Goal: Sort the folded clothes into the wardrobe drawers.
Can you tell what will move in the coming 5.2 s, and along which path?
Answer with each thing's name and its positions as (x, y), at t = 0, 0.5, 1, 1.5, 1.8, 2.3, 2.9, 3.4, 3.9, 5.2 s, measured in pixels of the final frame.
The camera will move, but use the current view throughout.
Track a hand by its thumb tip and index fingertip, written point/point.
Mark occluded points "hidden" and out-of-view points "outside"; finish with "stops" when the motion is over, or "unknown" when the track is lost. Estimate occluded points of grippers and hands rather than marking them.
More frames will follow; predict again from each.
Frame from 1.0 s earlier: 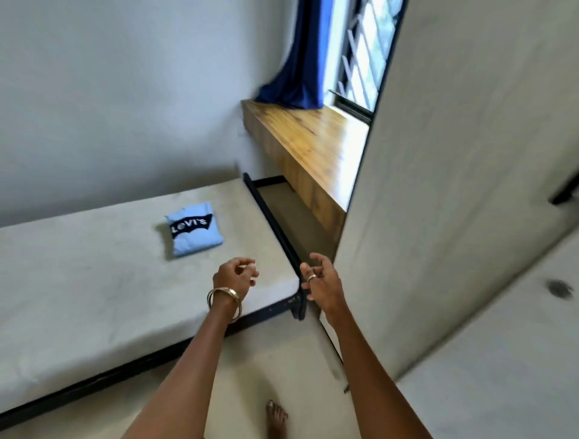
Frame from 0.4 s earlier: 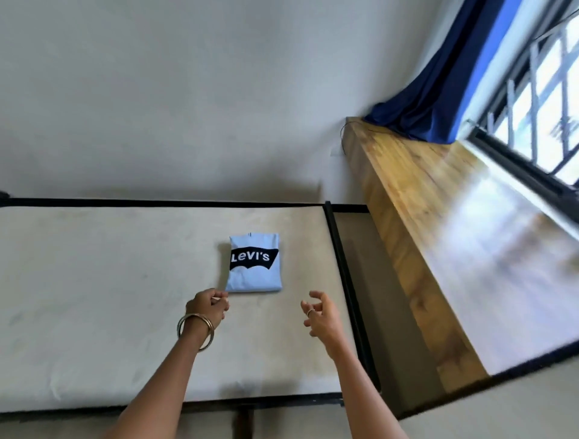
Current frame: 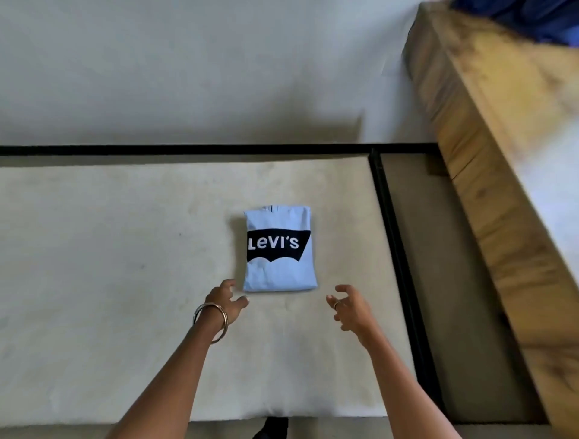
folded light blue Levi's sweatshirt: (280, 249) (276, 246) (293, 271) (417, 418) outside hidden hidden hidden hidden hidden
left hand: (248, 295)/(236, 282) (258, 239)/(249, 245) (280, 259)/(281, 262) (396, 396)/(389, 384) outside unknown
right hand: (325, 294)/(333, 290) (292, 243)/(315, 245) (315, 266)/(317, 264) outside unknown

